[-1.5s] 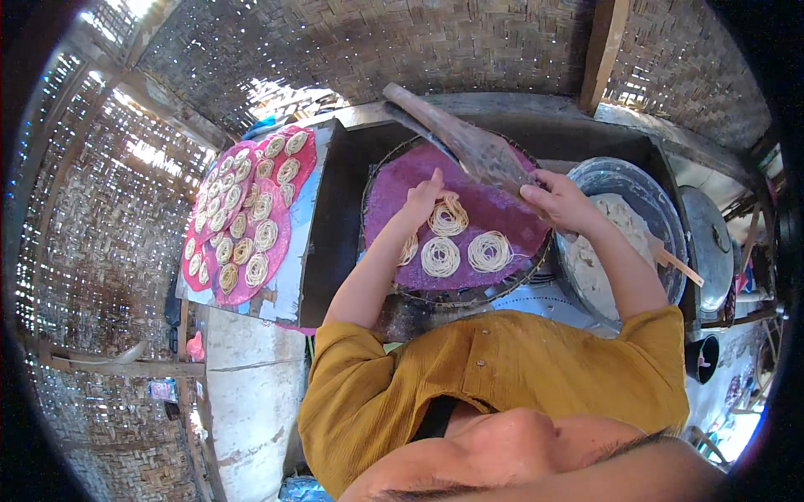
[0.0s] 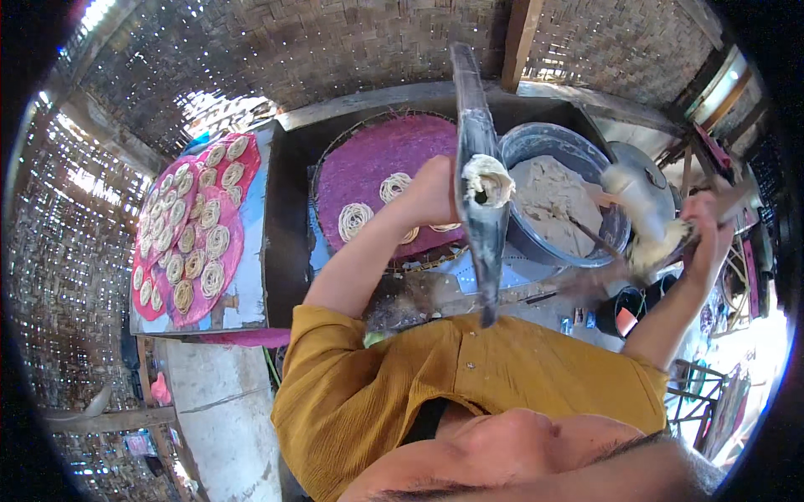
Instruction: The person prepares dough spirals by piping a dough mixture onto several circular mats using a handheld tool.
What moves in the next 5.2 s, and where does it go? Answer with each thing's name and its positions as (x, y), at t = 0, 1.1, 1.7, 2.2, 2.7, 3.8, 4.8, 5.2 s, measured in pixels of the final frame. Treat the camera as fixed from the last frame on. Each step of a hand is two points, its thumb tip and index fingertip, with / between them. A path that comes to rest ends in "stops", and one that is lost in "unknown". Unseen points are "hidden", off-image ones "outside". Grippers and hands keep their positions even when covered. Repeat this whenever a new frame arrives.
dark dough press barrel with two handles: (485, 186) (418, 224) (453, 193) (501, 167) (530, 171) (517, 160) (512, 164) (500, 162)
wooden press plunger with white peg: (656, 245) (492, 231) (503, 220) (518, 199) (514, 183) (501, 199) (497, 203) (486, 198)
metal spoon: (588, 233) (597, 234) (585, 231) (625, 166) (618, 137) (607, 146) (594, 147) (600, 148)
left hand: (486, 214)/(488, 190) (463, 232)/(437, 198) (485, 210)/(476, 188) (507, 174)/(498, 162) (541, 173)/(530, 157) (519, 162)/(505, 148) (512, 169)/(500, 154) (503, 167)/(491, 154)
right hand: (695, 208)/(698, 189) (611, 245)/(613, 244) (596, 239)/(598, 242) (639, 194)/(627, 184) (628, 142)/(617, 122) (610, 157)/(614, 148) (601, 147)/(608, 147) (576, 162)/(574, 150)

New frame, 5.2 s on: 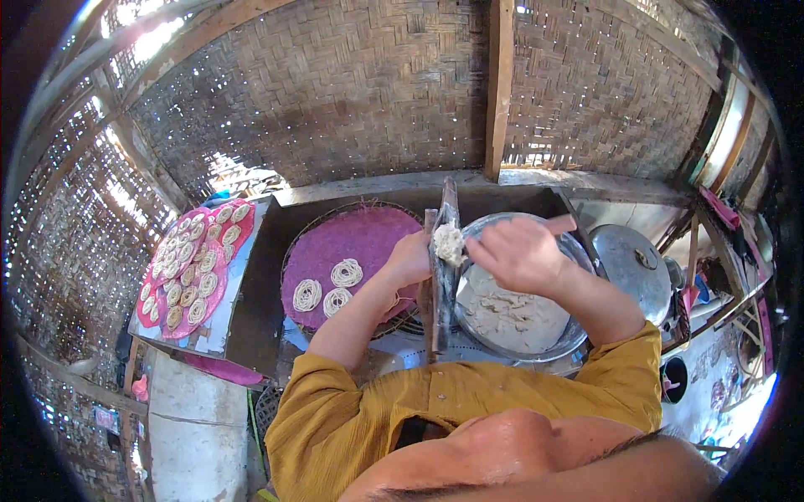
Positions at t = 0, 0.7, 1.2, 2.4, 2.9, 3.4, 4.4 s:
dark dough press barrel with two handles: (445, 255) (439, 229) (450, 234) (385, 285) (384, 282) (400, 288) hidden
wooden press plunger with white peg: (427, 289) (462, 268) (469, 275) (458, 268) (463, 254) (407, 260) hidden
metal spoon: (509, 238) (492, 220) (494, 222) hidden hidden hidden hidden
left hand: (444, 259)/(438, 246) (438, 223)/(438, 215) (451, 235)/(448, 221) (401, 306)/(410, 273) (400, 304)/(400, 273) (407, 308)/(398, 290) unknown
right hand: (491, 255)/(486, 243) (522, 250)/(527, 242) (511, 241)/(517, 233) (492, 255)/(438, 264) (462, 264)/(469, 208) (427, 330)/(412, 255) (447, 277)/(445, 281)

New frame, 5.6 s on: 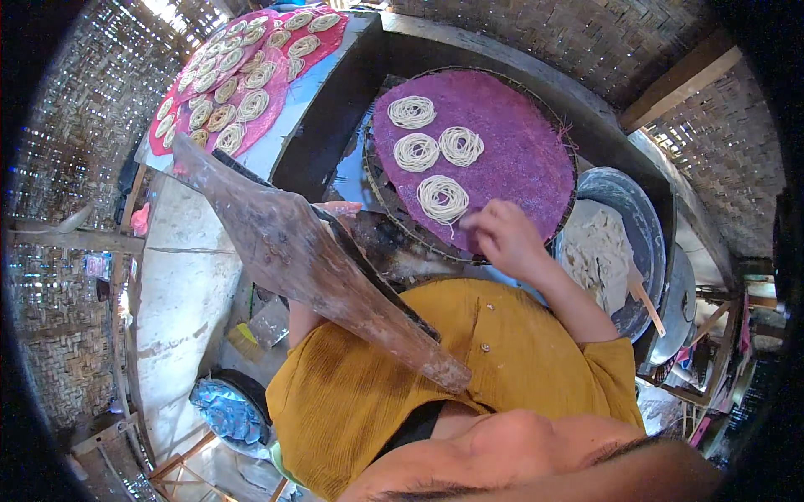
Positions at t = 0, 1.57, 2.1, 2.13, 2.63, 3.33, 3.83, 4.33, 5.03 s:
dark dough press barrel with two handles: hidden (507, 160) (513, 158) (518, 161) (507, 144) (528, 159) (566, 163) (545, 211) (536, 221)
wooden press plunger with white peg: hidden (539, 146) (550, 148) (555, 151) (552, 159) (561, 168) (600, 167) (579, 202) (572, 230)
right hand: (484, 231)/(472, 219) (584, 206)/(547, 201) (605, 248)/(575, 227) (609, 251)/(579, 229) (594, 260)/(575, 221) (591, 260)/(580, 221) (614, 260)/(595, 233) (607, 260)/(576, 268) (600, 295)/(589, 284)

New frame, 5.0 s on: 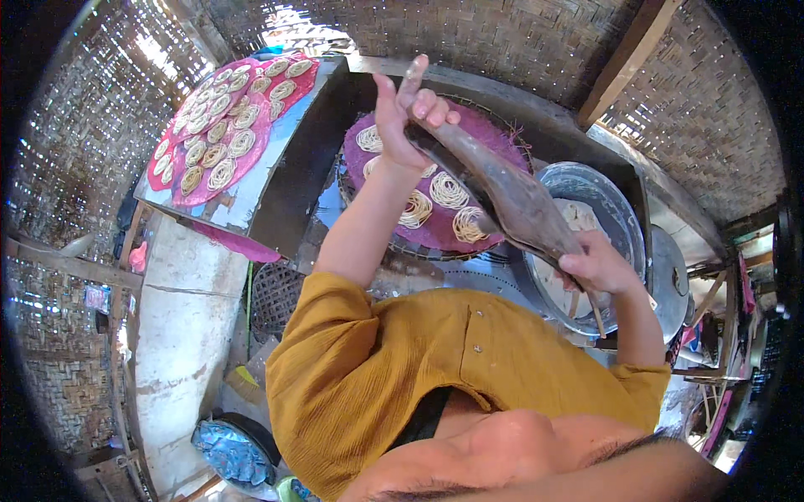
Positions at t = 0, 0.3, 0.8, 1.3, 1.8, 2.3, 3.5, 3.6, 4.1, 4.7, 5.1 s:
dark dough press barrel with two handles: (485, 201) (475, 176) (486, 204) (494, 182) (465, 150) (297, 222) (458, 181) (457, 184) (448, 172) (455, 177) (468, 164)
wooden press plunger with white peg: (519, 203) (514, 184) (529, 218) (528, 197) (495, 159) (267, 214) (484, 170) (480, 175) (486, 175) (495, 185) (504, 179)
round woven tray with purple mat: (436, 178) (436, 178) (436, 178) (436, 178) (436, 178) (434, 176) (444, 164) stops
left hand: (373, 76)/(426, 56) (356, 62)/(414, 38) (461, 116)/(504, 131) (491, 204)/(495, 206) (485, 193)/(482, 159) (316, 196)/(319, 166) (367, 76)/(410, 63) (367, 80)/(407, 68) (348, 70)/(393, 54) (359, 75)/(405, 60) (473, 145)/(490, 143)
right hand: (564, 261)/(555, 260) (558, 251)/(550, 236) (569, 280)/(557, 263) (563, 263)/(555, 241) (533, 231)/(520, 213) (528, 192)/(522, 202) (523, 199)/(514, 225) (523, 204)/(517, 231) (539, 216)/(534, 229) (546, 231)/(540, 235) (547, 233)/(545, 233)

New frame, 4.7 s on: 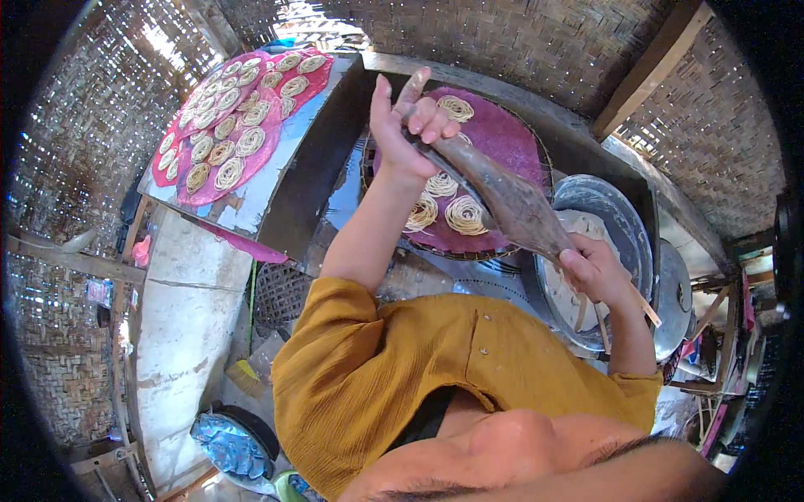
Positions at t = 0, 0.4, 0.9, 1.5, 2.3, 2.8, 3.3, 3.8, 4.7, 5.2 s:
dark dough press barrel with two handles: (475, 195) (485, 177) (519, 175) (575, 173) (536, 220) (554, 206) (440, 198) (432, 210) (558, 235) (545, 209)
wooden press plunger with white peg: (515, 205) (522, 194) (543, 174) (599, 155) (683, 330) (615, 244) (531, 250) (517, 253) (531, 265) (517, 248)
metal spoon: (602, 326) (602, 326) (602, 326) (602, 326) (602, 326) (611, 284) (614, 260) (596, 252) (688, 278) (675, 298)
left hand: (376, 80)/(427, 67) (490, 156)/(507, 155) (486, 202)/(485, 181) (567, 166)/(557, 146) (533, 250)/(541, 226) (576, 235)/(595, 187) (466, 235)/(462, 181) (471, 227)/(461, 182) (565, 246)/(570, 214) (543, 210)/(543, 187)
right hand: (562, 252)/(554, 253) (562, 252)/(559, 250) (567, 236)/(564, 232) (613, 186)/(617, 162) (714, 319)/(735, 303) (629, 288)/(631, 278) (614, 282)/(612, 280) (591, 260)/(589, 257) (672, 268)/(671, 246) (657, 278)/(660, 268)

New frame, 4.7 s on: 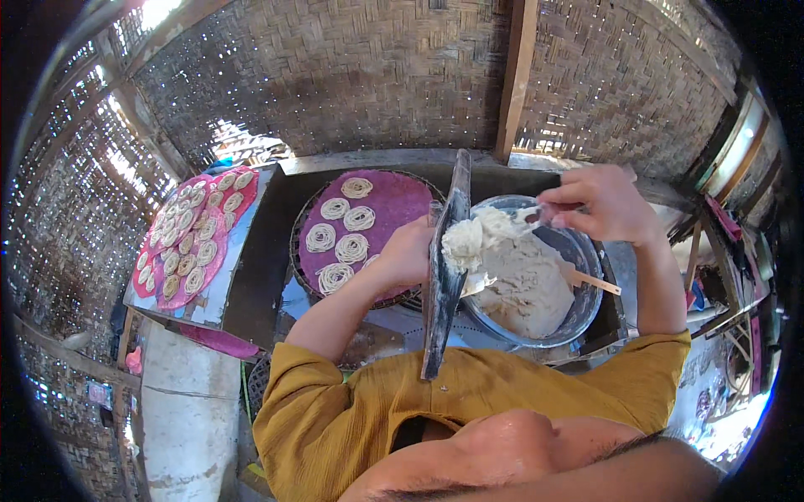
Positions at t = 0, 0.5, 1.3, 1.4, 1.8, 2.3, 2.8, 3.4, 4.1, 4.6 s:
dark dough press barrel with two handles: (448, 255) (440, 240) (421, 225) (419, 216) (436, 218) (426, 213) (379, 198) (372, 235) (399, 237) (400, 238)
wooden press plunger with white peg: (433, 289) (428, 282) (437, 269) (445, 265) (461, 261) (457, 264) (439, 255) (488, 238) (499, 219) (431, 212)
metal spoon: (525, 217) (498, 239) (495, 221) (511, 200) (500, 213) (488, 231) (528, 251) hidden hidden hidden
left hand: (456, 261)/(455, 234) (436, 241)/(434, 223) (426, 229)/(418, 210) (429, 218)/(430, 203) (450, 221)/(443, 199) (439, 216)/(439, 200) (399, 197)/(398, 185) (412, 259)/(413, 189) (414, 250)/(408, 217) (410, 250)/(403, 203)
right hand: (560, 227)/(551, 209) (540, 243)/(531, 232) (543, 238)/(544, 221) (547, 233)/(548, 220) (524, 244)/(527, 237) (508, 250)/(517, 236) (553, 279)/(558, 269) (527, 233)/(470, 240) (506, 240)/(498, 199) (439, 293)/(450, 218)

